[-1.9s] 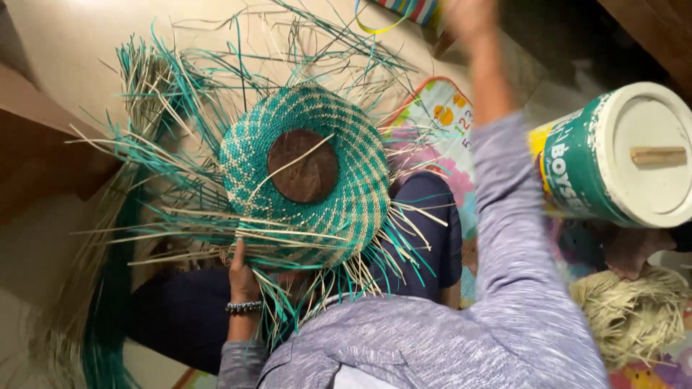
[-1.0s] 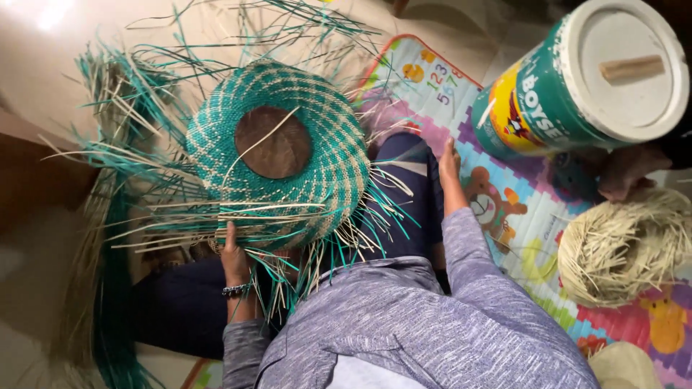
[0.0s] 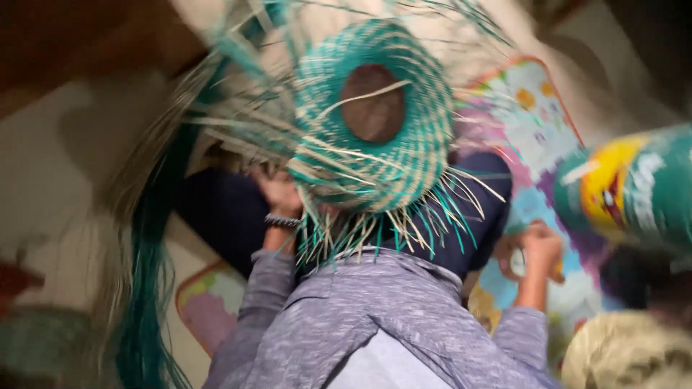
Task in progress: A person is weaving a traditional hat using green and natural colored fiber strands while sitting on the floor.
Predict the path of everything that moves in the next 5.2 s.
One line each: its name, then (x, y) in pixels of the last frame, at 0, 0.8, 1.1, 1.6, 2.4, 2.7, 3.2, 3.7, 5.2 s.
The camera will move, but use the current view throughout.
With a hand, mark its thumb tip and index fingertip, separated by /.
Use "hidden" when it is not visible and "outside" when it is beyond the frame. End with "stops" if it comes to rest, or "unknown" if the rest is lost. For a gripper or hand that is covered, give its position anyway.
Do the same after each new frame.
green and natural woven hat: (374, 115) (349, 131) (357, 133) (357, 131) (355, 127) (344, 131) (335, 139) stops
left hand: (254, 168)/(282, 167) (260, 135)/(272, 136) (200, 184)/(213, 192) (241, 104)/(254, 116) (60, 222)/(60, 199) (198, 243)/(200, 246) (268, 174)/(286, 169) (284, 176)/(289, 169) (277, 193)/(282, 203)
right hand: (536, 224)/(534, 231) (338, 109)/(359, 81) (351, 114)/(370, 79) (344, 114)/(372, 82) (350, 107)/(372, 80) (336, 111)/(339, 86) (288, 179)/(293, 171) (293, 167)/(281, 164) (267, 257)/(265, 256)

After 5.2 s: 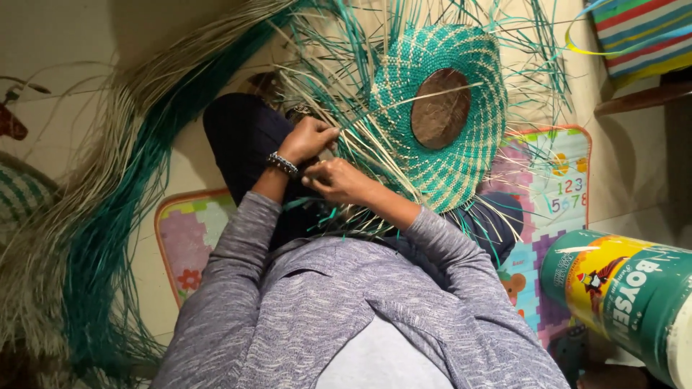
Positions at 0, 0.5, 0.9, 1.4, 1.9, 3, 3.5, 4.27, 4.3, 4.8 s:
left hand: (338, 132)/(334, 144) (334, 133)/(334, 138) (335, 134)/(332, 137) (333, 135)/(334, 132) (337, 134)/(340, 131) (337, 133)/(339, 132) (346, 135)/(346, 133) stops
right hand: (309, 184)/(303, 182) (392, 135)/(390, 81) (342, 140)/(332, 117) (344, 131)/(342, 128) (342, 144)/(342, 140) (345, 130)/(351, 128) (341, 124)/(344, 118) (353, 140)/(353, 141) stops

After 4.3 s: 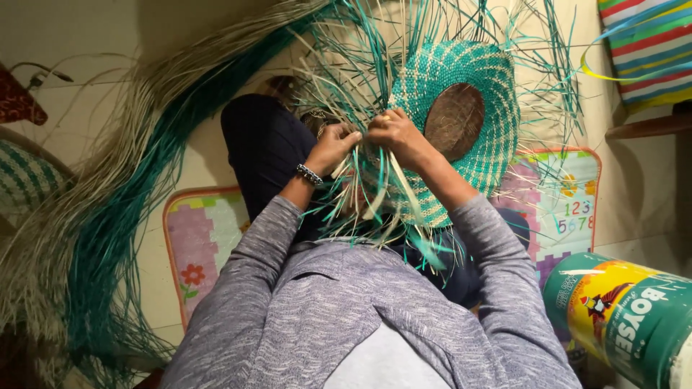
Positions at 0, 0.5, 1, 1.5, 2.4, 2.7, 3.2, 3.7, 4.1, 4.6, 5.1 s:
left hand: (358, 135)/(362, 135) (360, 130)/(361, 135) (360, 132)/(358, 135) (365, 128)/(359, 132) (361, 126)/(358, 130) (362, 129)/(358, 128) (367, 128)/(357, 127) (364, 133)/(361, 130) (368, 129)/(355, 134) (360, 127)/(355, 126) (369, 128)/(351, 124)
right hand: (366, 141)/(367, 141) (369, 139)/(368, 139) (367, 138)/(370, 135) (362, 131)/(372, 131) (367, 129)/(371, 123) (371, 124)/(369, 120) (381, 153)/(370, 133) (364, 123)/(362, 99) (367, 127)/(382, 127) (362, 118)/(379, 121) (371, 122)/(371, 122)

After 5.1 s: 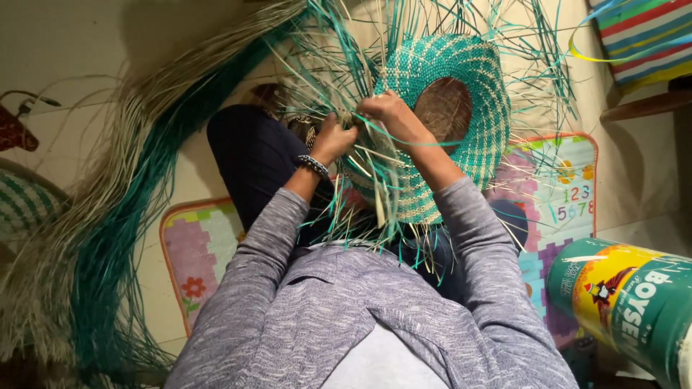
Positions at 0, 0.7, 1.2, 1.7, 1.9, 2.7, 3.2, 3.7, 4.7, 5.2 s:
left hand: (362, 127)/(344, 125) (363, 122)/(357, 137) (362, 122)/(357, 127) (364, 124)/(357, 125) (360, 116)/(355, 121) (363, 120)/(351, 132) (359, 106)/(355, 110) (360, 130)/(346, 122) (356, 132)/(356, 116) (357, 118)/(353, 115)
right hand: (361, 122)/(362, 122) (362, 111)/(366, 105) (363, 120)/(365, 117) (381, 114)/(378, 107) (361, 102)/(358, 100) (367, 104)/(366, 106) (363, 157)/(352, 154) (385, 172)/(368, 174) (374, 117)/(364, 107) (370, 119)/(372, 111)

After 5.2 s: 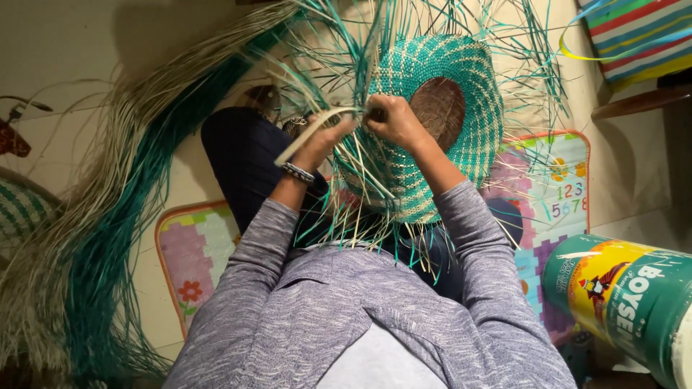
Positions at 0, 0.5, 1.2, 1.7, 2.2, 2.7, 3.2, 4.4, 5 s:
left hand: (352, 122)/(349, 119) (359, 124)/(339, 129) (331, 139)/(327, 152) (329, 137)/(330, 140) (334, 139)/(332, 142) (334, 141)/(337, 143) (330, 140)/(327, 133) (334, 133)/(335, 134) (342, 131)/(340, 133)
right hand: (366, 123)/(368, 116) (379, 98)/(369, 106) (304, 198)/(297, 195) (385, 166)/(391, 106) (333, 126)/(331, 125) (324, 133)/(346, 122) (342, 134)/(329, 115) (343, 146)/(345, 133) (352, 140)/(348, 130)

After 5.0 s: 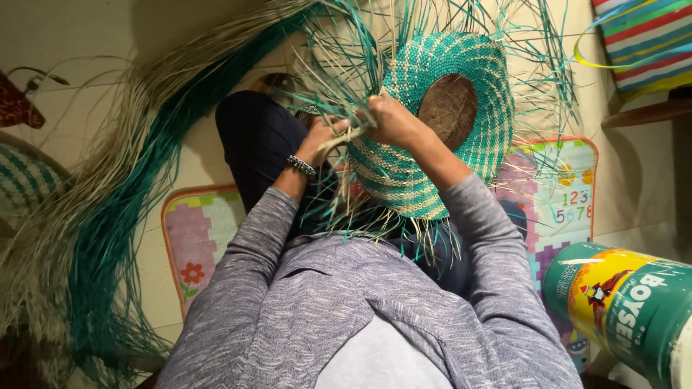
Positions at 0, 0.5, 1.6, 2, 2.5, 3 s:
left hand: (354, 125)/(350, 128) (349, 123)/(345, 126) (345, 123)/(343, 110) (349, 119)/(353, 126) (350, 118)/(347, 110) (354, 125)/(352, 112)
right hand: (363, 136)/(360, 125) (359, 124)/(363, 116) (364, 120)/(359, 112) (364, 118)/(359, 112) (362, 118)/(361, 109) (363, 104)/(360, 100)

